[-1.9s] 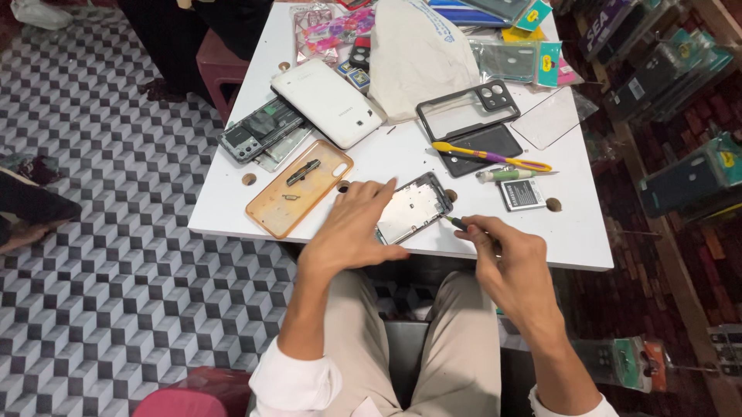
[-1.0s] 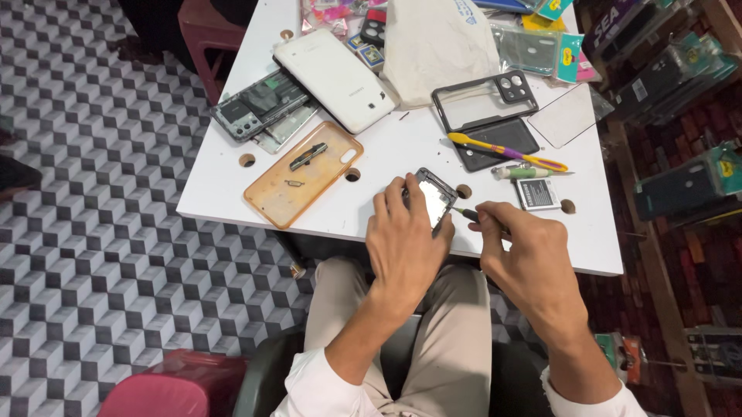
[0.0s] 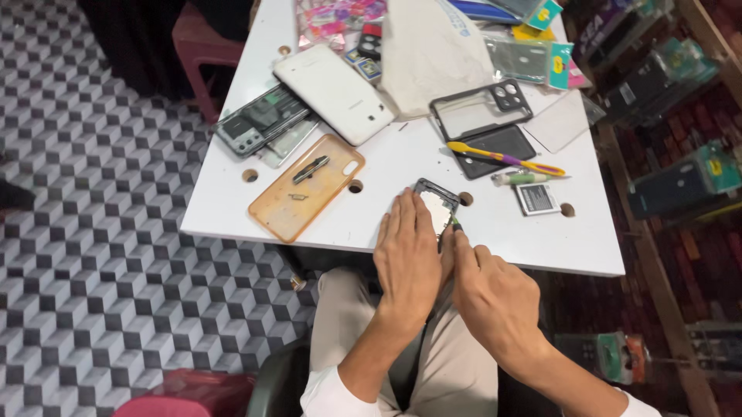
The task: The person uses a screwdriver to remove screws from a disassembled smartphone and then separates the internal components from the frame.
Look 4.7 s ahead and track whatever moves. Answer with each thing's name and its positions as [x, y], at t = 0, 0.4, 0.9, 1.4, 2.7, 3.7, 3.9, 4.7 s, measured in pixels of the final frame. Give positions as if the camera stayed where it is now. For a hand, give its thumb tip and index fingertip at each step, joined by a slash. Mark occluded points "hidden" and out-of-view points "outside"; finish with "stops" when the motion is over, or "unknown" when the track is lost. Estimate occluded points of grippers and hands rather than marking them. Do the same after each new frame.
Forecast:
disassembled smartphone with silver metal plate: [431, 217] [429, 218] [436, 216] [430, 219] [438, 216] [415, 217] stops
black and green screwdriver: [460, 240] [459, 244] [461, 242] [484, 232] [475, 244] [470, 253] [491, 236] [497, 224]
left hand: [447, 228]/[413, 193] [445, 237]/[429, 198] [451, 228]/[430, 194] [447, 224]/[426, 202] [452, 233]/[426, 194] [429, 235]/[440, 206] stops
right hand: [470, 265]/[463, 236] [473, 282]/[463, 235] [464, 287]/[464, 234] [483, 248]/[478, 220] [473, 271]/[476, 237] [472, 286]/[471, 246] [496, 252]/[483, 228] [514, 237]/[495, 216]

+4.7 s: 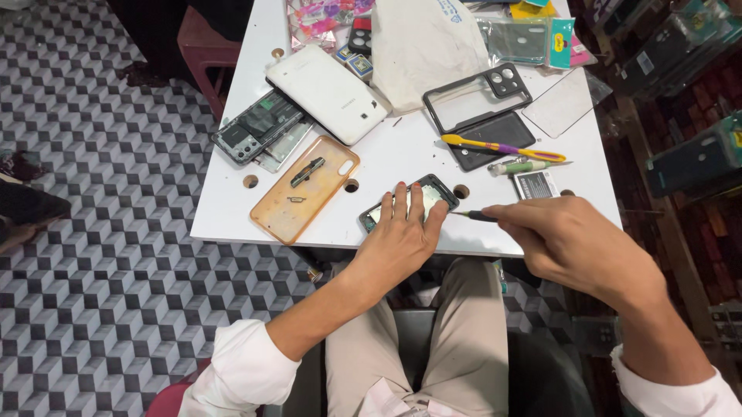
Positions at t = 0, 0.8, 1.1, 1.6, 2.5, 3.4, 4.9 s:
black and green screwdriver: [489, 218] [487, 217] [484, 213] [481, 207] [477, 219] [468, 221] [462, 228]
left hand: [424, 228]/[434, 199] [428, 225]/[435, 196] [430, 224]/[435, 196] [432, 223]/[435, 196] [427, 225]/[434, 195] [448, 220]/[406, 164] [423, 199]/[403, 169]
right hand: [506, 230]/[488, 210] [507, 236]/[491, 213] [504, 228]/[487, 205] [501, 223]/[477, 197] [495, 250]/[478, 207] [486, 268]/[474, 216] [464, 259]/[468, 218]

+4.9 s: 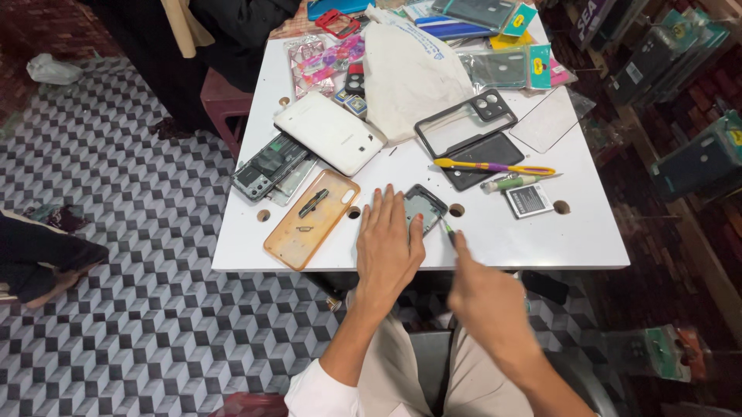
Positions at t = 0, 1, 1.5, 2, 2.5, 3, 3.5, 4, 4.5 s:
disassembled smartphone with silver metal plate: [408, 219] [419, 226] [415, 227] [418, 226] [395, 212] [332, 204] [409, 233] [409, 238] [415, 240]
black and green screwdriver: [456, 242] [443, 266] [445, 262] [518, 234] [532, 196] [434, 226] [509, 200] [492, 206] [488, 211]
left hand: [417, 217]/[398, 192] [422, 221]/[408, 194] [431, 231]/[403, 200] [418, 227]/[409, 203] [415, 224]/[391, 183] [314, 192]/[334, 170] [426, 253]/[414, 202] [423, 262]/[413, 205] [428, 263]/[420, 208]
right hand: [459, 270]/[460, 232] [434, 292]/[434, 282] [437, 285]/[441, 277] [534, 226]/[522, 224] [552, 178]/[536, 184] [433, 191]/[425, 208] [493, 207]/[521, 176] [467, 213]/[515, 172] [466, 222]/[508, 188]

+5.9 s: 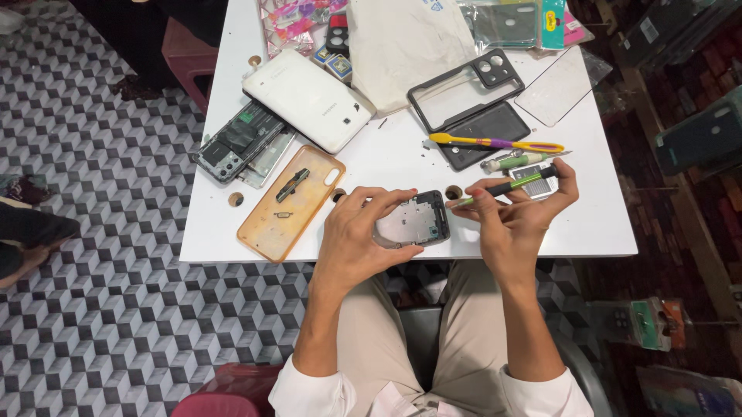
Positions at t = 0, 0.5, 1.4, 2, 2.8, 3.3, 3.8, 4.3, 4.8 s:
black and green screwdriver: [506, 188] [497, 191] [466, 181] [466, 209] [460, 205] [456, 206] [446, 219] [453, 217] [475, 211]
right hand: [479, 189]/[546, 159] [470, 195]/[525, 158] [439, 213]/[485, 139] [450, 228]/[481, 183] [449, 228]/[472, 181] [450, 227]/[467, 175] [436, 234]/[443, 198] [451, 227]/[460, 198] [463, 228]/[496, 186]

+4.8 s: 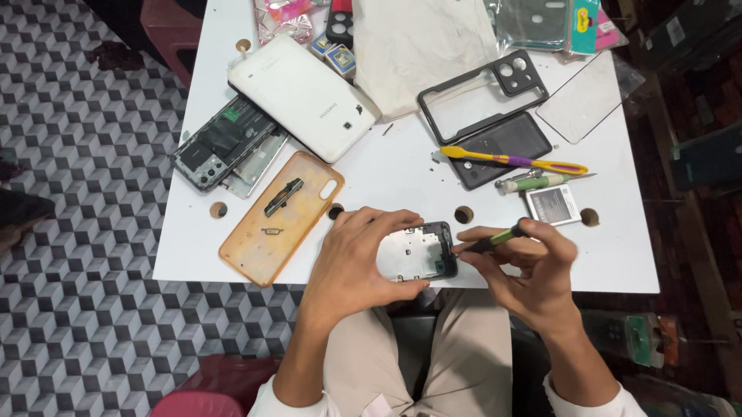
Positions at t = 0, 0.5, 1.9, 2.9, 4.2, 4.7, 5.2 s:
disassembled smartphone with silver metal plate: [402, 254] [403, 246] [400, 259] [401, 256] [403, 267] [428, 256] [417, 237]
black and green screwdriver: [489, 242] [484, 230] [474, 251] [468, 246] [521, 226] [502, 225] [485, 226]
left hand: [418, 280]/[414, 218] [419, 275]/[412, 212] [418, 289]/[415, 225] [419, 283]/[413, 218] [422, 297]/[415, 243] [417, 281]/[385, 213] [362, 216]/[374, 220]
right hand: [472, 256]/[518, 220] [473, 248]/[507, 206] [469, 259]/[499, 234] [458, 258]/[475, 226] [498, 237]/[564, 187] [468, 239]/[500, 183] [455, 247]/[476, 196]

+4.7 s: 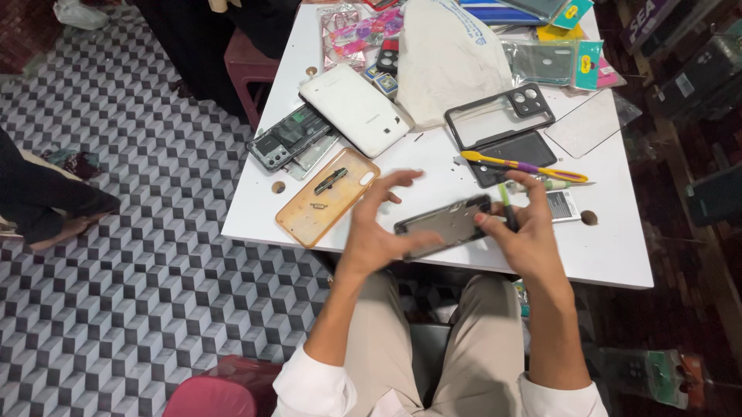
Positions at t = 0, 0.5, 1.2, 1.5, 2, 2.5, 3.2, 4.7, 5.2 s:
disassembled smartphone with silver metal plate: [444, 226] [437, 217] [430, 219] [438, 215] [436, 211] [440, 207] [456, 206] stops
black and green screwdriver: [508, 208] [493, 210] [484, 211] [497, 208] [475, 204] [475, 197] [495, 200] [489, 201] [488, 201]
left hand: [434, 239]/[412, 180] [392, 195]/[402, 204] [378, 193]/[383, 188] [387, 201]/[391, 177] [409, 234]/[387, 176] [410, 223]/[398, 174] [416, 223]/[414, 199] [410, 210]/[410, 208] [413, 224]/[413, 211]
right hand: [479, 219]/[507, 176] [468, 226]/[487, 187] [456, 233]/[476, 189] [469, 223]/[490, 182] [416, 245]/[478, 183] [422, 235]/[473, 182] [427, 226]/[504, 188] [422, 227]/[491, 199] [421, 224]/[492, 200]

